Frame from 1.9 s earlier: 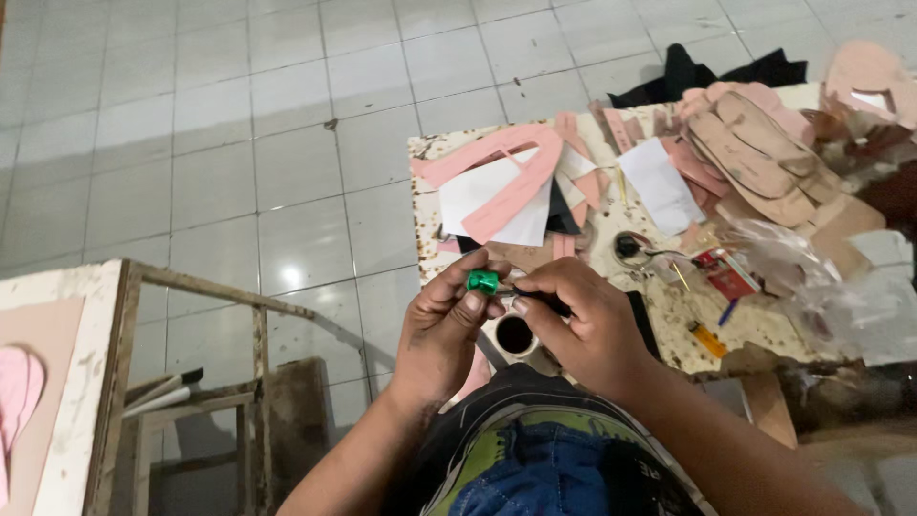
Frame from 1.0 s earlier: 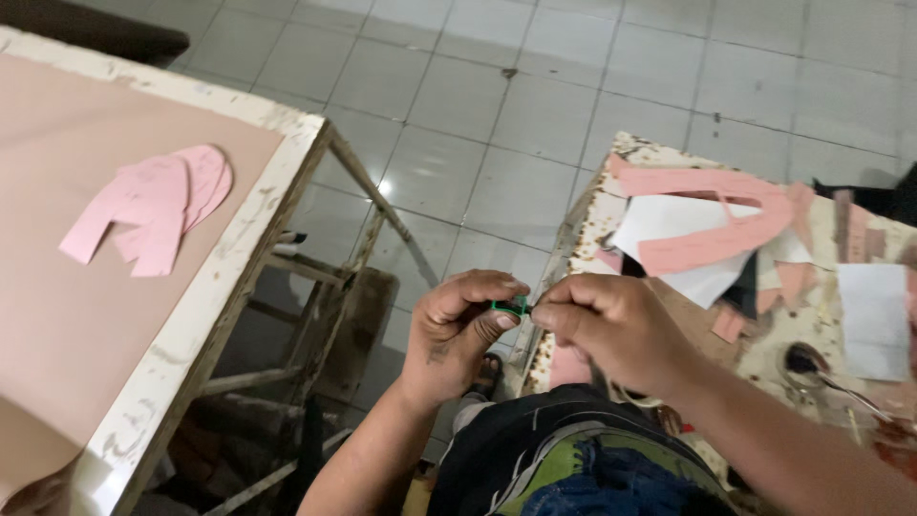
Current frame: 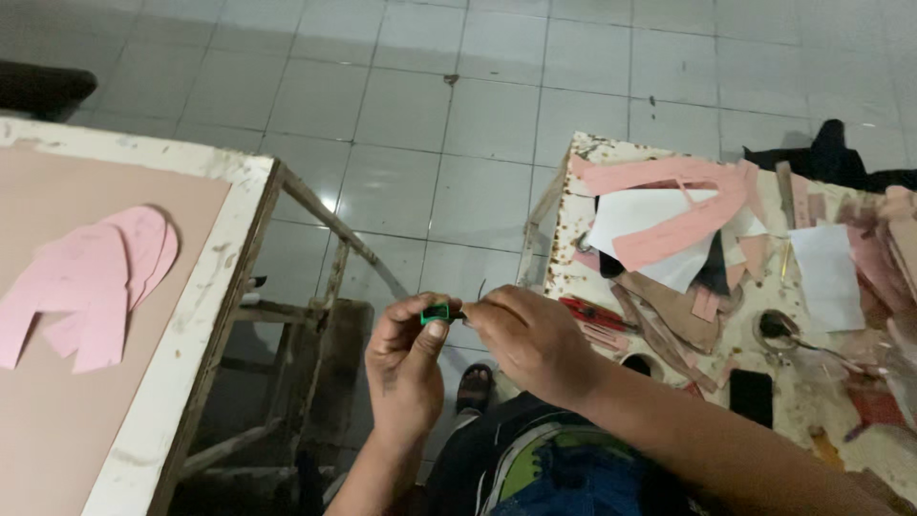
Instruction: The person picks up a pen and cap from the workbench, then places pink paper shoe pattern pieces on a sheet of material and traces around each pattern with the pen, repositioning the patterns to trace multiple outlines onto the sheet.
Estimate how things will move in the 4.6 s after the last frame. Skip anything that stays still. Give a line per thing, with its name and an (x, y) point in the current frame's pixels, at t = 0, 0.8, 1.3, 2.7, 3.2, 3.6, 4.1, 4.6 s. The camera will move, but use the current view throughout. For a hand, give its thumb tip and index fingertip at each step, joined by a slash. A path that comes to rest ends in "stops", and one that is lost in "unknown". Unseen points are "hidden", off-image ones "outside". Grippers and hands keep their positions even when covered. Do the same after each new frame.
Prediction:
green pencil sharpener: (436, 312) (427, 291) (409, 283) (442, 276) (409, 247) (444, 269) (390, 270) hidden
short dark pencil: (458, 314) (455, 294) (431, 285) (467, 290) (474, 281) (492, 291) (582, 328) (759, 423)
left hand: (441, 323)/(433, 302) (432, 304)/(423, 282) (414, 295)/(410, 272) (446, 288)/(451, 264) (415, 263)/(406, 241) (442, 281)/(443, 255) (397, 273)/(394, 266) (697, 367)/(717, 358)
right hand: (474, 323)/(472, 307) (467, 299)/(463, 303) (450, 281)/(451, 304) (484, 297)/(477, 309) (494, 284)/(484, 307) (489, 304)/(489, 302) (588, 344)/(586, 334) (754, 418)/(731, 398)

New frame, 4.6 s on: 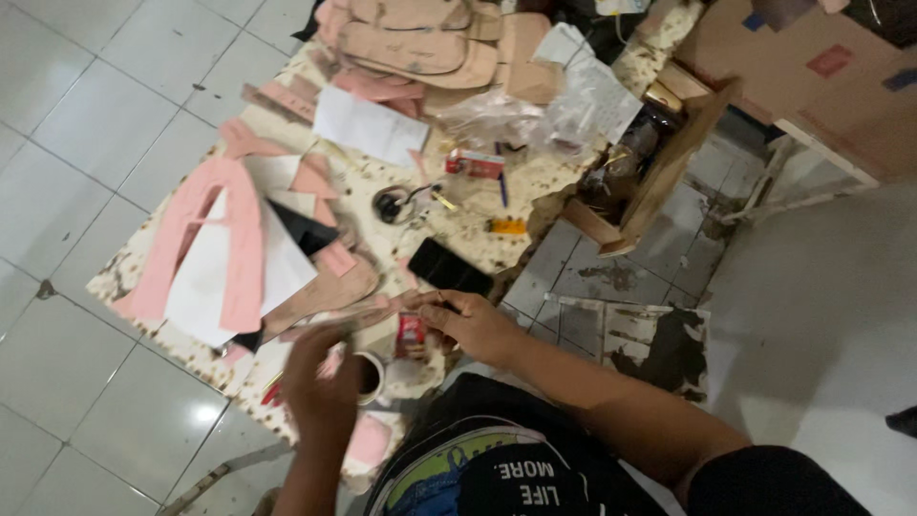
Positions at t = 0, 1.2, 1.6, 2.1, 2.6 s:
wooden drawer: (648, 161) (653, 163) (632, 160) (627, 138) hidden
left hand: (350, 349)/(345, 331) (287, 494)/(277, 497) (331, 514)/outside outside (305, 505)/(294, 500)
right hand: (426, 311)/(410, 309) (671, 178)/(673, 174) (624, 150)/(623, 146) (600, 134)/(594, 134) (539, 177)/(534, 173)

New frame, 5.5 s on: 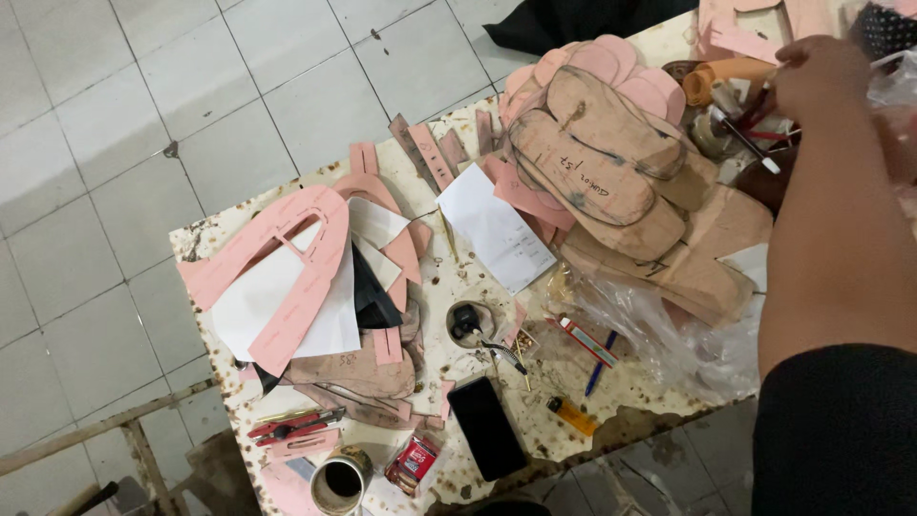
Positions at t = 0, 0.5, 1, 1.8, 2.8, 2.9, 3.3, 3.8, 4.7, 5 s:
long black pencil with white eraser: (742, 138) (798, 62) (691, 132) outside outside outside outside outside outside outside
white pen cap: (769, 165) (884, 31) (781, 112) outside outside outside outside hidden hidden hidden
right hand: (768, 68)/(773, 46) (905, 16)/(900, 5) (803, 109)/(811, 91) outside outside outside outside outside outside outside

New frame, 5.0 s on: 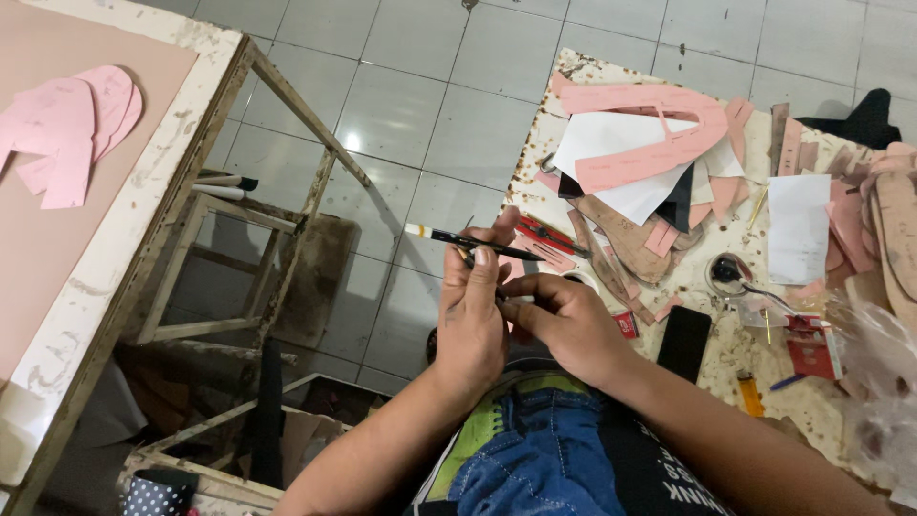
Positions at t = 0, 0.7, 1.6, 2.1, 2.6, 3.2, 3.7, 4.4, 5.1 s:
short dark pencil: (497, 292) (515, 276) (516, 287) (516, 285) (529, 280) (516, 312) (612, 304) hidden hidden
long black pencil with white eraser: (473, 244) (451, 246) (475, 256) (471, 253) (459, 252) (471, 248) (497, 245) hidden hidden
white pen cap: hidden (542, 278) (537, 292) (539, 292) (565, 288) (555, 314) (657, 290) hidden hidden
left hand: (482, 248)/(494, 239) (473, 254)/(478, 239) (497, 265)/(503, 254) (490, 261)/(498, 249) (477, 260)/(486, 243) (482, 254)/(487, 241) (502, 251)/(513, 240) (581, 311)/(591, 264) (488, 316)/(482, 294)
right hand: (513, 306)/(500, 297) (547, 290)/(536, 281) (542, 304)/(531, 280) (552, 308)/(548, 289) (570, 303)/(570, 288) (555, 328)/(555, 316) (657, 289)/(640, 281) outside outside

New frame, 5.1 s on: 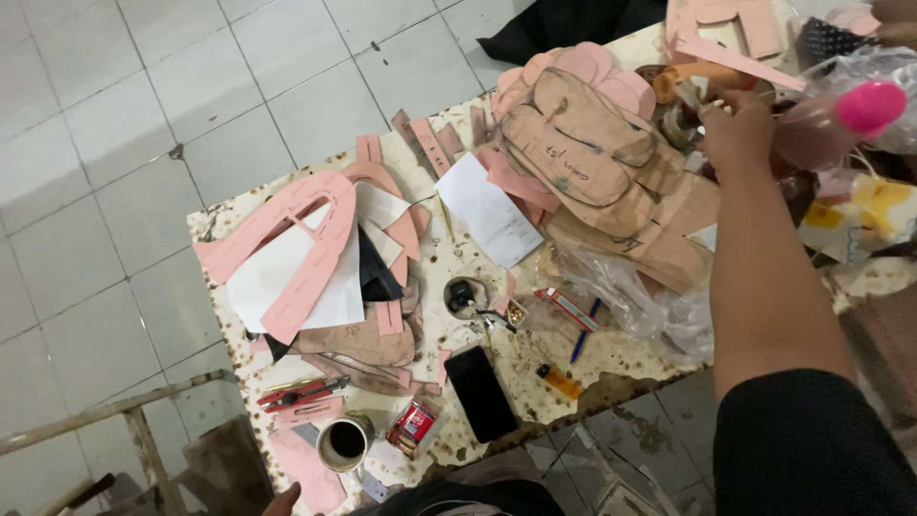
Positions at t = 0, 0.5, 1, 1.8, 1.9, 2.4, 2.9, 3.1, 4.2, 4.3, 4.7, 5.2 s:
short dark pencil: hidden (391, 394) outside outside outside hidden hidden hidden hidden hidden hidden hidden
white pen cap: hidden (401, 368) outside outside outside outside outside outside outside outside outside outside
left hand: (318, 495)/(305, 474) (339, 476)/(359, 452) outside outside outside outside outside outside outside outside outside outside
right hand: (712, 102)/(720, 97) (413, 339)/(386, 352) outside outside outside outside outside outside outside outside outside outside

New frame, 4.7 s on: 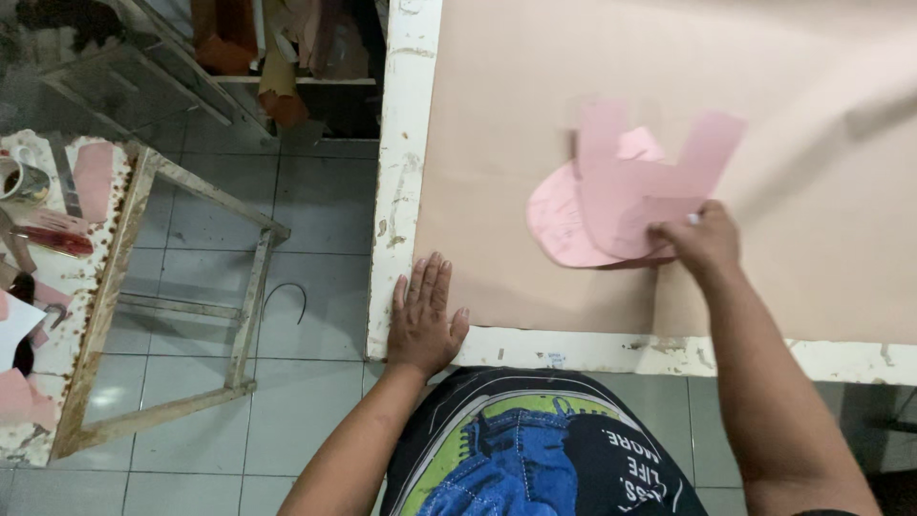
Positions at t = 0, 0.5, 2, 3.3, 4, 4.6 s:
white pen cap: (693, 218) (782, 253) (554, 283) (577, 213) (700, 263) (899, 188)
pink U-shaped paper shoe pattern: (645, 198) (732, 216) (483, 258) (491, 257) stops
pink U-shaped paper shoe pattern: (582, 232) (666, 222) (666, 222) (666, 222) (666, 222) (844, 147)
pink U-shaped paper shoe pattern: (550, 215) (626, 187) stops
left hand: (465, 310)/(447, 259) (442, 301)/(408, 264) (446, 298)/(439, 249) (458, 313)/(445, 268) (461, 316)/(451, 277) (450, 319)/(442, 283)
right hand: (651, 225)/(682, 210) (738, 241)/(786, 239) (526, 286)/(540, 285) (549, 223)/(572, 194) (655, 277)/(715, 222) (857, 178)/(884, 178)

